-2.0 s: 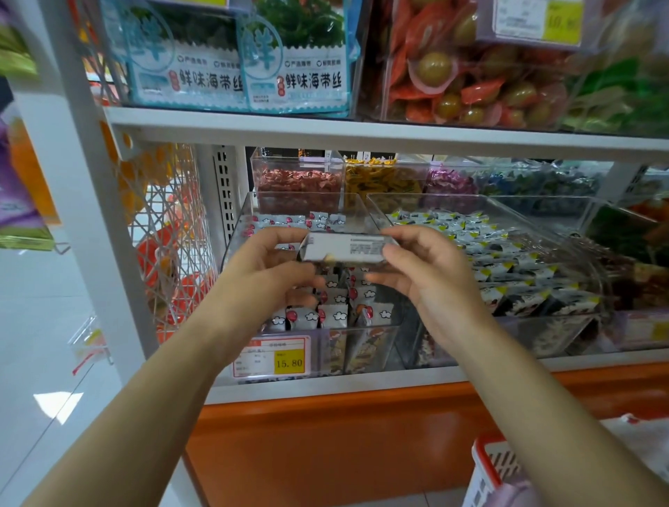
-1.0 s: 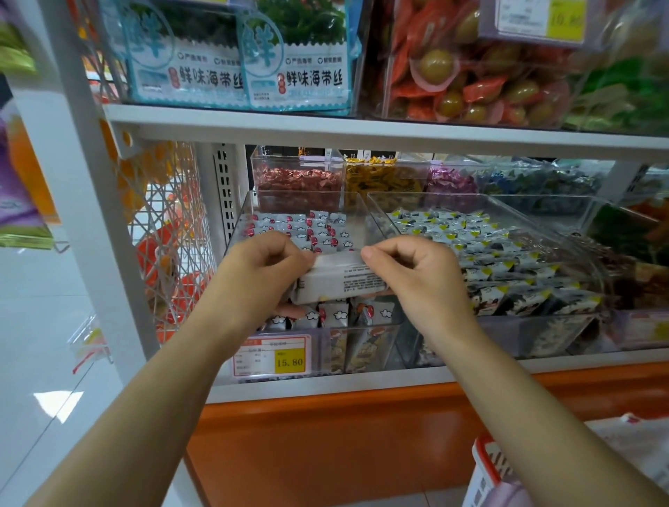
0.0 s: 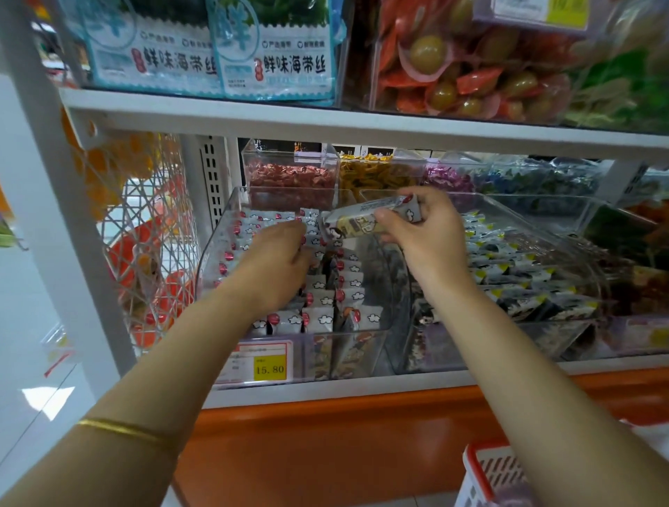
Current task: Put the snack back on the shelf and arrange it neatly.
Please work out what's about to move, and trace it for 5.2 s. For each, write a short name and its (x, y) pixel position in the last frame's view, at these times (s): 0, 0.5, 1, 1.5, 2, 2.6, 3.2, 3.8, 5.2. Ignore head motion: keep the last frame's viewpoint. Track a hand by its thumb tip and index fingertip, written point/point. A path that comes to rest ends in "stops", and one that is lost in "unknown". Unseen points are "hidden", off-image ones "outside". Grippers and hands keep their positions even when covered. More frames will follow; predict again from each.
white and yellow snack packet: (368, 217) (359, 218) (313, 248) hidden hidden hidden hidden hidden hidden
white and yellow snack packet: hidden hidden hidden (310, 225) (314, 215) (338, 240) (339, 245) (338, 265) (366, 216)
left hand: (307, 240)/(306, 223) (325, 266)/(315, 252) (307, 271)/(296, 247) (299, 274)/(288, 258) (293, 259)/(283, 244) (281, 231)/(296, 253) (290, 252)/(283, 247) (308, 250)/(314, 243) (296, 234)/(294, 214)
right hand: (373, 206)/(393, 189) (361, 205)/(375, 195) (299, 245)/(304, 230) (319, 221)/(304, 220) (325, 190)/(325, 194) (384, 247)/(374, 237) (383, 261)/(383, 246) (365, 259)/(356, 240) (378, 214)/(394, 197)

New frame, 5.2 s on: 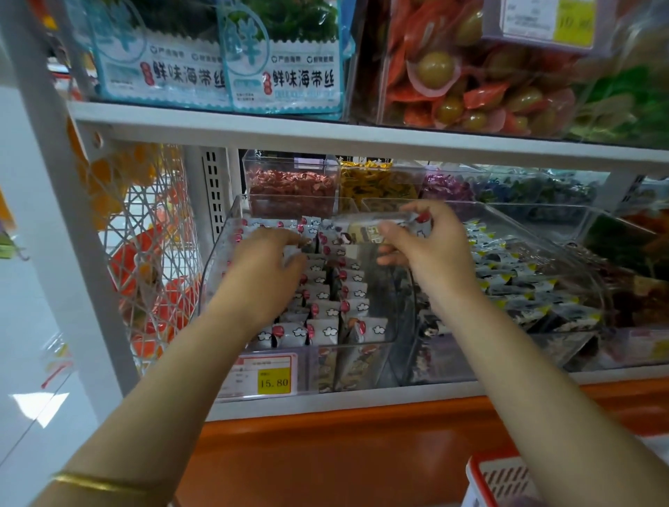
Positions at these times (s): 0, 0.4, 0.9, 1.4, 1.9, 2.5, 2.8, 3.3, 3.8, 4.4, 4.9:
white and yellow snack packet: (371, 227) (331, 228) (320, 230) (314, 257) hidden hidden hidden hidden hidden hidden hidden
white and yellow snack packet: hidden hidden hidden hidden (308, 228) (347, 252) (351, 257) (342, 246) (345, 261) (350, 278) (338, 294)
left hand: (300, 244)/(298, 224) (324, 269)/(315, 255) (325, 272)/(319, 259) (326, 278)/(318, 254) (323, 278)/(308, 252) (294, 252)/(292, 239) (303, 254)/(317, 266) (296, 254)/(298, 263) (314, 273)/(301, 265) (324, 271)/(326, 254) (315, 261)/(304, 291)
right hand: (383, 225)/(399, 208) (330, 224)/(332, 205) (315, 230)/(322, 206) (313, 246)/(299, 250) (307, 237)/(308, 239) (390, 218)/(391, 229) (398, 246)/(393, 253) (386, 257)/(384, 245) (388, 250)/(390, 251) (372, 254)/(367, 261) (363, 262)/(353, 281)

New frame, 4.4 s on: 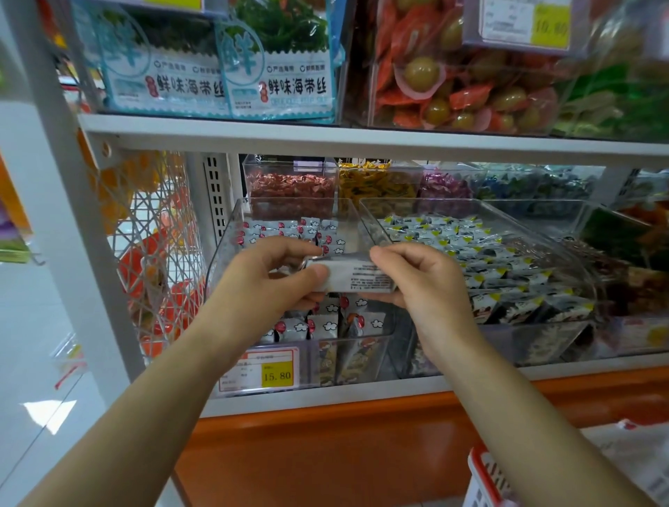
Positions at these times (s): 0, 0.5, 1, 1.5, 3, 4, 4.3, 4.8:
white and yellow snack packet: (347, 274) (336, 289) (344, 282) (339, 256) hidden hidden hidden hidden
white and yellow snack packet: hidden hidden hidden hidden (309, 229) (342, 259) (331, 253) (331, 246)
left hand: (321, 267)/(323, 251) (313, 258)/(303, 287) (325, 257)/(331, 271) (322, 252)/(328, 249) (320, 273)/(307, 251) (302, 264)/(306, 267) (278, 248)/(287, 254) (281, 262)/(284, 244)
right hand: (368, 250)/(362, 257) (359, 258)/(350, 276) (370, 252)/(370, 281) (353, 257)/(362, 222) (309, 227)/(314, 223) (389, 246)/(383, 250) (384, 248)/(376, 250) (381, 258)/(375, 246)

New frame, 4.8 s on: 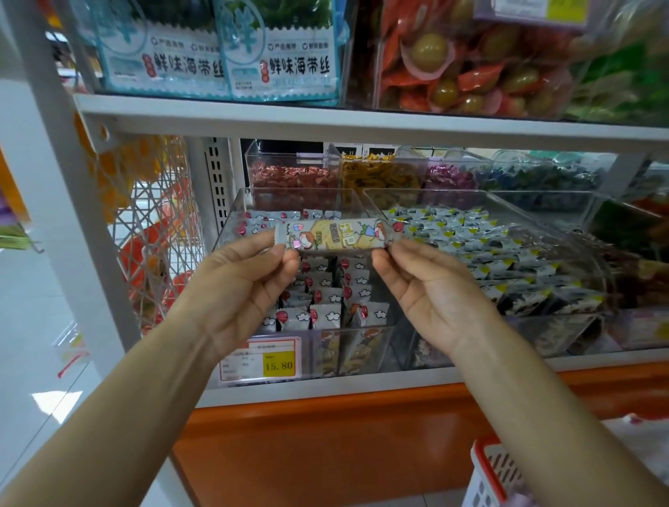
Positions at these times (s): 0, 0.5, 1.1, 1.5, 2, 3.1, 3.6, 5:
white and yellow snack packet: (334, 234) (340, 239) (344, 260) (345, 273) (358, 260) (313, 221) hidden hidden
left hand: (283, 251)/(287, 232) (288, 260)/(301, 223) (315, 257)/(323, 228) (318, 246)/(309, 266) (345, 271)/(339, 247) (321, 266)/(314, 241) (319, 262)/(316, 238) (364, 260)/(352, 214)
right hand: (385, 247)/(380, 235) (390, 234)/(385, 241) (379, 246)/(381, 248) (373, 246)/(375, 257) (395, 233)/(386, 244) (305, 222)/(308, 221) (315, 208)/(317, 200) (361, 238)/(357, 232)

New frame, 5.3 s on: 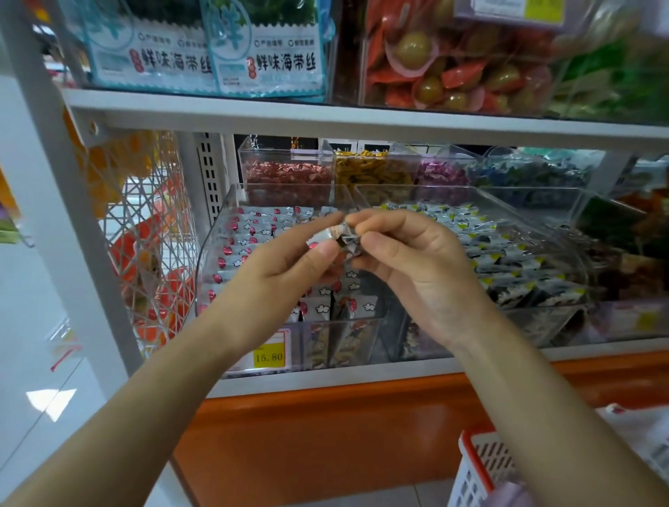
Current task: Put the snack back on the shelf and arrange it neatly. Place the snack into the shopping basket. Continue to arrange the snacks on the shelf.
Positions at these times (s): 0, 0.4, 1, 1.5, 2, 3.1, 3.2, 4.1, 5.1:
white and yellow snack packet: (337, 239) (380, 263) outside outside outside hidden hidden hidden hidden
white and yellow snack packet: (353, 329) (353, 329) (353, 329) (353, 329) (353, 329) (353, 329) (353, 332) (368, 248) (337, 260)
left hand: (332, 247)/(351, 212) (373, 259)/(396, 228) (653, 385)/(601, 311) (615, 407)/(598, 366) (630, 407)/(613, 370) (326, 289)/(323, 256) (325, 287)/(322, 254) (328, 258)/(340, 252) (278, 240)/(297, 256)
right hand: (366, 242)/(357, 234) (402, 261)/(396, 248) (629, 414)/(622, 382) outside (584, 505)/outside (345, 291)/(355, 289) (347, 301)/(354, 295) (412, 213)/(403, 226) (386, 236)/(372, 243)

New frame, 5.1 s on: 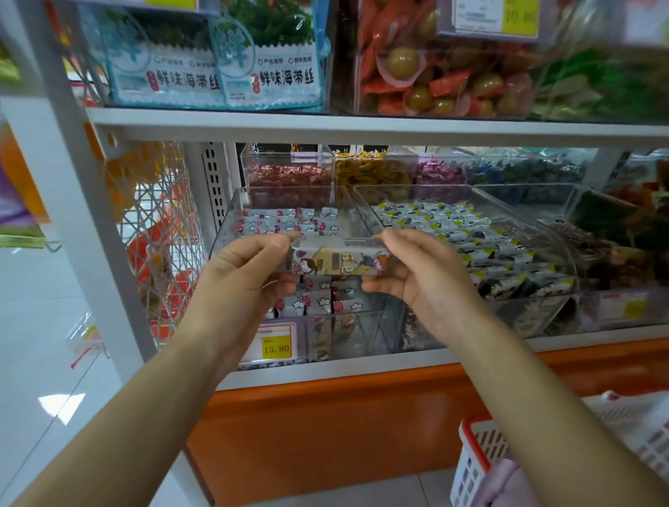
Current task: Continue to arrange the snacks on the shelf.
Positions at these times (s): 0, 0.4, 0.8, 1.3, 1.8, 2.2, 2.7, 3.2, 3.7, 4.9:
white and yellow snack packet: (338, 257) (336, 266) (349, 282) (338, 283) (350, 283) (350, 247) (390, 263) (345, 320) stops
white and yellow snack packet: hidden hidden hidden hidden hidden hidden hidden hidden (345, 280) (356, 240)
left hand: (283, 240)/(302, 253) (301, 255)/(314, 243) (324, 272)/(328, 270) (313, 264)/(317, 272) (318, 271)/(327, 260) (324, 258)/(318, 229) (328, 283)/(351, 274) (311, 280)/(332, 269) (297, 275)/(321, 257) (305, 242)/(317, 258)
right hand: (383, 233)/(371, 241) (366, 251)/(354, 246) (367, 249)/(366, 262) (362, 253)/(358, 263) (373, 261)/(367, 277) (380, 243)/(376, 218) (401, 229)/(400, 231) (340, 284)/(329, 290) (338, 274)/(338, 267) (406, 222)/(403, 224)

